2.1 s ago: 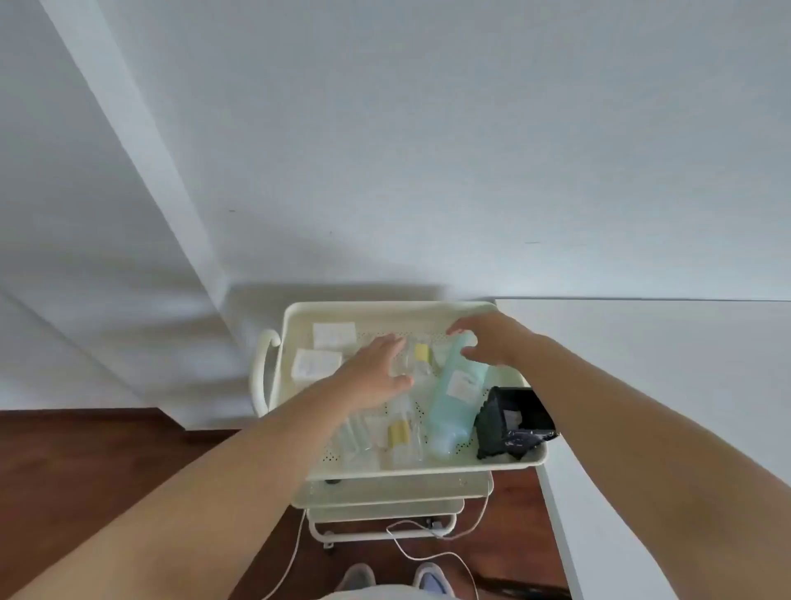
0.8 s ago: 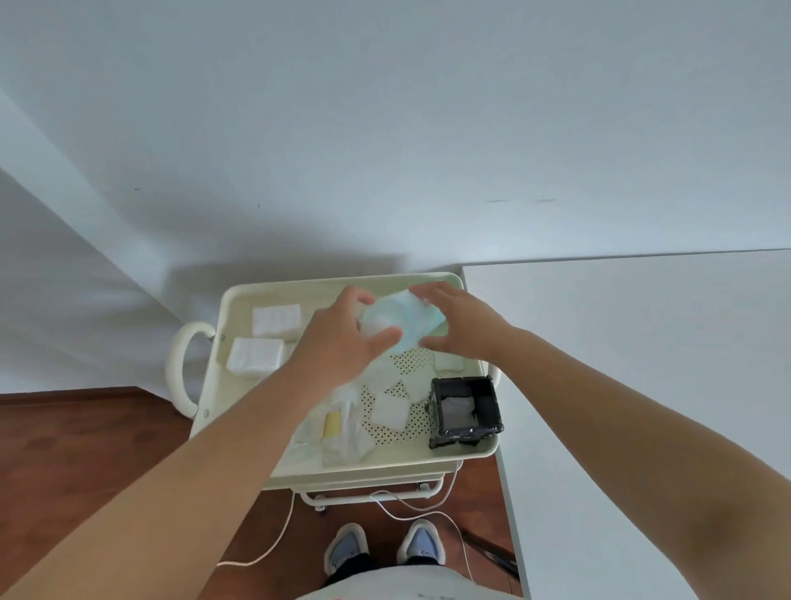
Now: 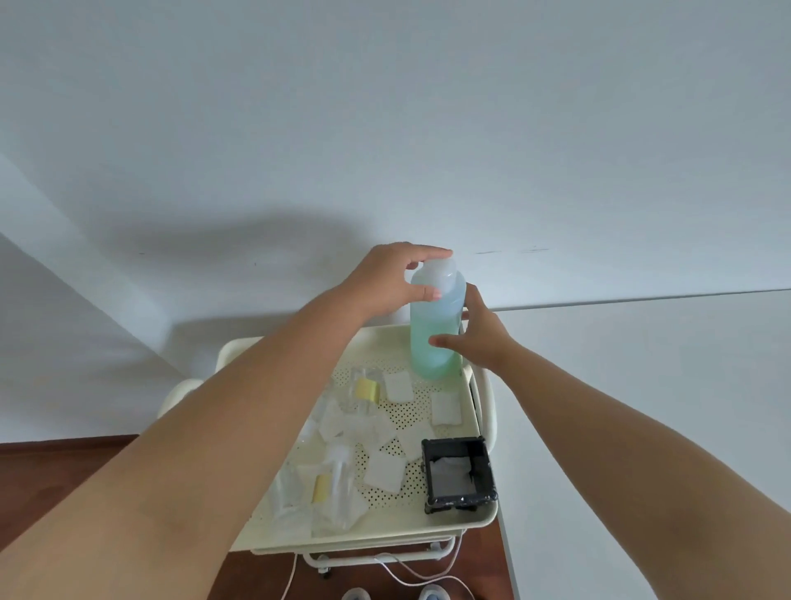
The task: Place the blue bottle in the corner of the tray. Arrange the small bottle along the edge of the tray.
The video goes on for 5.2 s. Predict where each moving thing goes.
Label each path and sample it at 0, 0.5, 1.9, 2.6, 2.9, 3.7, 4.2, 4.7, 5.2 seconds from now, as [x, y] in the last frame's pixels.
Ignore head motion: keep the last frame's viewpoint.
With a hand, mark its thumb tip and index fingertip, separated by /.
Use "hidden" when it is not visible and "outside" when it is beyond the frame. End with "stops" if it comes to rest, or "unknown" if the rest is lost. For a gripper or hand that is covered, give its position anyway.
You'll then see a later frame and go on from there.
small clear bottle with yellow label: [366, 391] [366, 391] [379, 348] [381, 344] [379, 345] [373, 345] [378, 337] stops
small clear bottle with yellow label: [331, 486] [331, 486] [321, 391] [342, 347] [337, 343] stops
small clear bottle: [314, 417] [314, 417] [314, 417] [314, 417] [314, 417] [314, 417] [300, 419] [313, 378] [311, 345]
small clear bottle: [285, 489] [285, 489] [285, 489] [285, 489] [285, 489] [285, 489] [272, 483] [268, 488] [236, 363]
left hand: [442, 293]/[448, 252] [413, 304]/[403, 247] [354, 417]/[326, 373] [354, 369]/[347, 335] [349, 366]/[341, 332] [332, 366]/[324, 332] [236, 477]/[273, 447] [254, 489]/[273, 462] [284, 383]/[282, 344]
right hand: [430, 339]/[449, 286] [440, 340]/[472, 280] [370, 369]/[387, 333] [377, 351]/[387, 323] [378, 357]/[385, 327] [371, 363]/[357, 342] [335, 420]/[288, 413] [316, 402]/[319, 359] [314, 365]/[319, 326]

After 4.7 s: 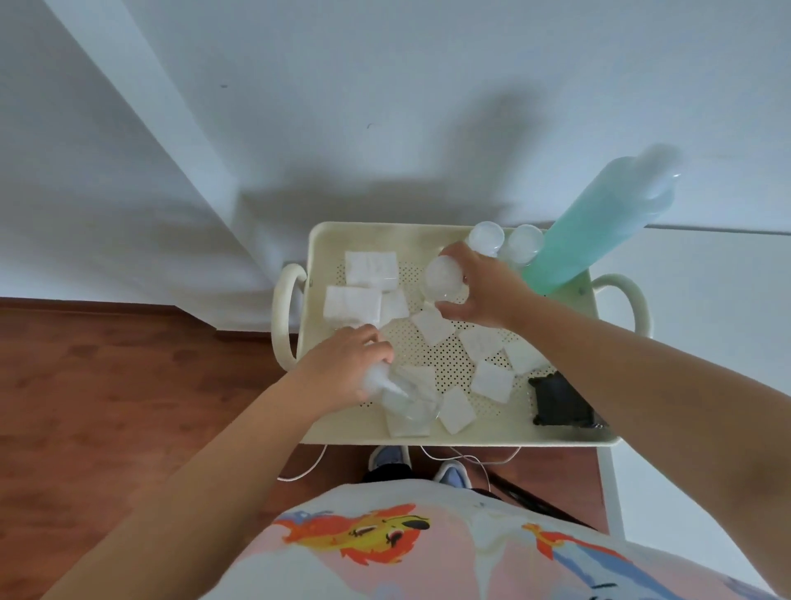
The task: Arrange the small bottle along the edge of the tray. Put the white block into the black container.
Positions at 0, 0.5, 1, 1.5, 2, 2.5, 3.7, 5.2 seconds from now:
small clear bottle: [444, 280] [443, 241] stops
small clear bottle: [395, 390] [404, 258] [411, 242] [405, 250] stops
block of stacked white pads: [372, 270] hidden hidden hidden [347, 261] [348, 251] [368, 254] [368, 253]
block of stacked white pads: [352, 306] [352, 306] [352, 306] [352, 306] [358, 306] [354, 304] [337, 254] [329, 250]
left hand: [368, 386]/[386, 362] [420, 283]/[411, 235] [407, 261]/[410, 221] [393, 261]/[380, 201] [329, 315]/[330, 284] [321, 309]/[324, 280] [324, 262]/[335, 227] [364, 326]/[361, 321]
right hand: [437, 306]/[442, 258] [436, 264]/[439, 217] [446, 258]/[444, 218] [432, 253]/[428, 191] [351, 276]/[327, 245] [359, 266]/[345, 233] [391, 261]/[360, 231] [413, 303]/[415, 294]

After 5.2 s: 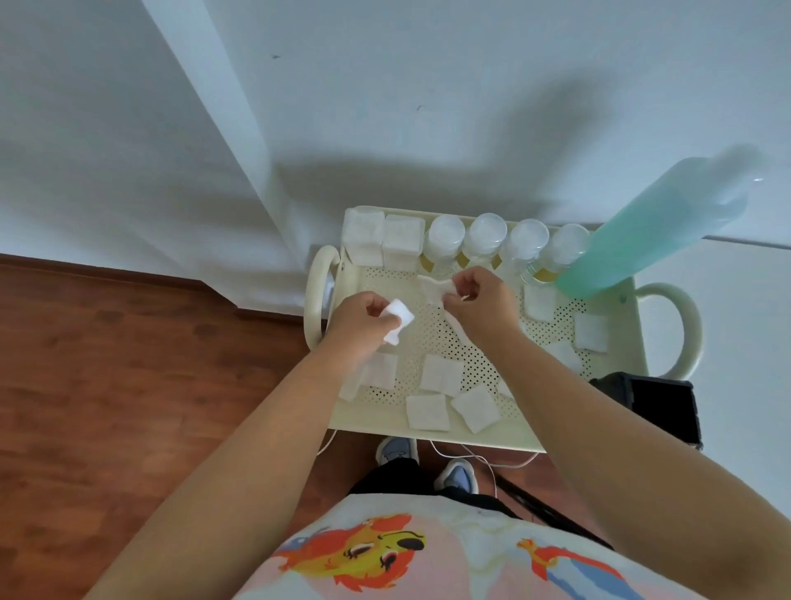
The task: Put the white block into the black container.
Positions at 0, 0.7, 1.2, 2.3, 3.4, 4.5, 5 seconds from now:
white square cotton pad: [436, 291] [713, 376] [666, 418] [656, 422] [676, 435] hidden hidden
white square cotton pad: [395, 319] [555, 362] [587, 395] [603, 414] [640, 412] [656, 417] [670, 424]
left hand: [394, 317]/[392, 311] [544, 367]/[562, 353] [571, 396]/[590, 372] [585, 409]/[605, 388] [610, 400]/[644, 387] [604, 388]/[610, 380] [600, 396]/[601, 386]
right hand: [447, 297]/[450, 288] [722, 374]/[732, 371] [673, 401]/[656, 397] [663, 395]/[647, 399] [758, 400]/[754, 380] [685, 403]/[657, 381] [681, 412]/[678, 384]

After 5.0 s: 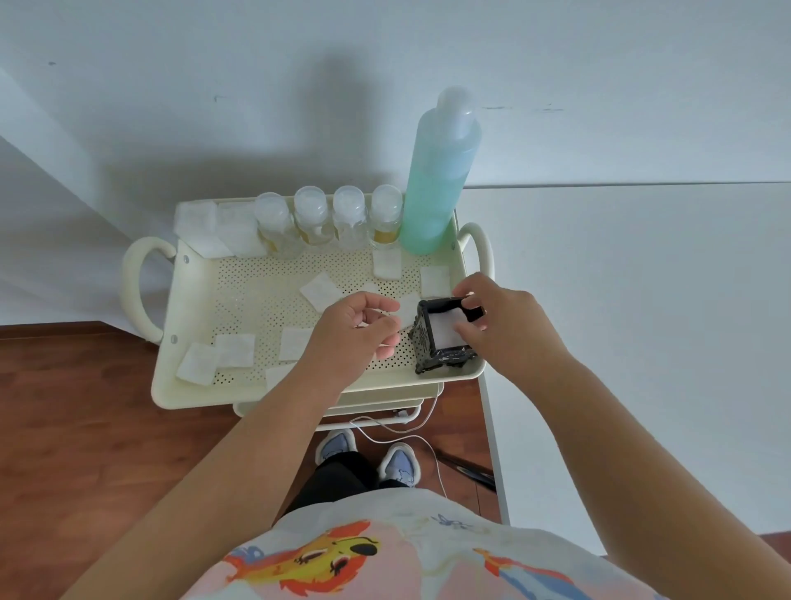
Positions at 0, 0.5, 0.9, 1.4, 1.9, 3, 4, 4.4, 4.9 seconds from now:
white square cotton pad: [435, 281] [435, 281] [435, 281] [433, 286] [437, 290] [445, 328] hidden hidden hidden
white square cotton pad: hidden hidden hidden [378, 339] [380, 343] [383, 318] [446, 307] [445, 325] [450, 324]
left hand: [396, 319]/[397, 311] [397, 316]/[400, 307] [386, 319]/[389, 310] [367, 336]/[369, 326] [375, 345]/[367, 318] [372, 309]/[375, 303] [437, 300]/[442, 289] [374, 316]/[370, 304] [329, 358]/[319, 334]
right hand: [461, 318]/[455, 295] [436, 341]/[457, 365] [431, 367]/[457, 367] [430, 264]/[411, 269] [440, 282]/[426, 269] [433, 321]/[433, 313] [458, 295]/[464, 270] [461, 307]/[442, 308] [452, 293]/[454, 303]

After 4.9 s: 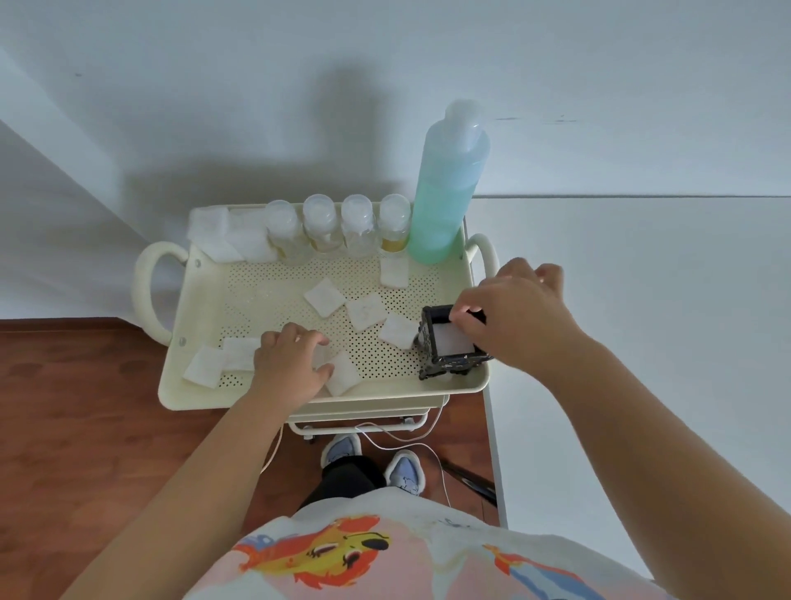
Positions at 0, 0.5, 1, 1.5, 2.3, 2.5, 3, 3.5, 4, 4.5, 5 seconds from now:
white square cotton pad: [398, 330] [400, 332] [402, 328] [446, 302] [455, 336] [453, 341] hidden hidden hidden hidden hidden
white square cotton pad: [341, 374] [342, 374] [344, 356] [372, 333] [420, 306] [430, 309] [460, 332] [451, 339] [458, 341] stops
white square cotton pad: [394, 271] [394, 271] [394, 271] [394, 271] [394, 271] [394, 271] [394, 271] [394, 271] [394, 271] [394, 279] [409, 288]
white square cotton pad: [366, 312] [366, 312] [366, 312] [366, 312] [366, 312] [366, 312] [366, 312] [366, 312] [366, 312] [356, 336] [359, 337]
left hand: [333, 365]/[325, 341] [350, 374]/[335, 356] [356, 363]/[349, 337] [371, 335]/[362, 304] [411, 316]/[415, 291] [417, 314]/[426, 293] [447, 321]/[455, 315] [418, 326]/[426, 323] [350, 335]/[359, 321] [353, 346]/[354, 326] [357, 330]/[360, 329]
right hand: [456, 306]/[458, 316] [394, 325]/[395, 297] [397, 318]/[401, 309] [459, 307]/[433, 288] [473, 323]/[473, 325] [468, 328]/[467, 334] [479, 313]/[486, 311] [468, 324]/[449, 314] [424, 270]/[415, 269] [419, 286]/[379, 283] [409, 282]/[408, 285]

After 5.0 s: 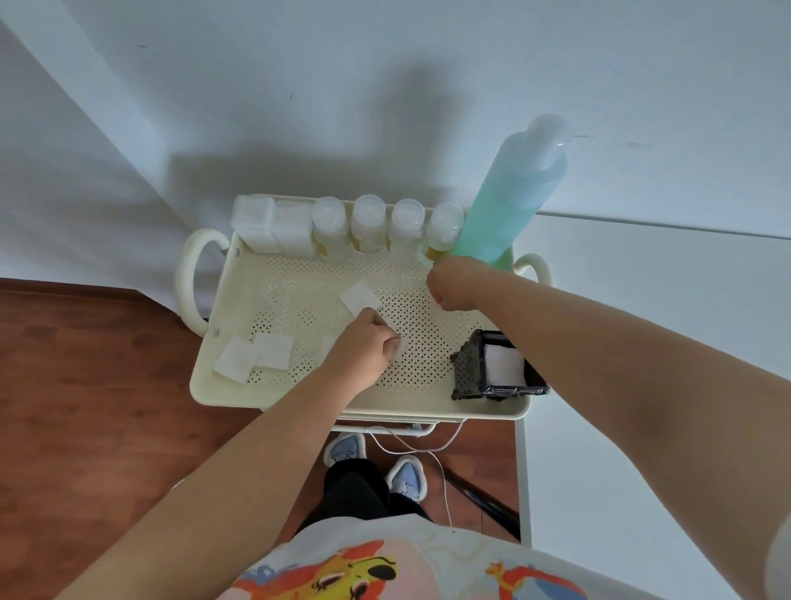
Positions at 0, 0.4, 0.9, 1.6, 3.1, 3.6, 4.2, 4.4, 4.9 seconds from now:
white square cotton pad: [448, 300] [459, 308] [459, 318] [508, 364] hidden hidden hidden hidden hidden
white square cotton pad: [395, 346] [400, 352] [413, 333] [449, 331] [504, 365] [508, 370] [508, 370] [508, 370] hidden
white square cotton pad: [329, 350] [329, 350] [329, 350] [329, 350] [329, 350] [341, 352] [404, 334] [496, 337] [500, 359]
white square cotton pad: [320, 389] [320, 389] [320, 389] [320, 389] [320, 389] [325, 387] [325, 360] [367, 342] [469, 328]
left hand: [393, 339]/[394, 338] [389, 347]/[389, 334] [415, 338]/[400, 329] [434, 329]/[444, 326] [349, 342]/[357, 330] [322, 386]/[305, 372] [325, 357]/[324, 332] [364, 331]/[352, 310] [448, 324]/[438, 293]
right hand: [450, 294]/[448, 297] [473, 295]/[447, 299] [453, 307]/[453, 304] [517, 351]/[521, 353] [518, 350]/[513, 341] [349, 346]/[353, 324] [413, 333]/[417, 333] [515, 333]/[511, 325] [529, 353]/[535, 345]

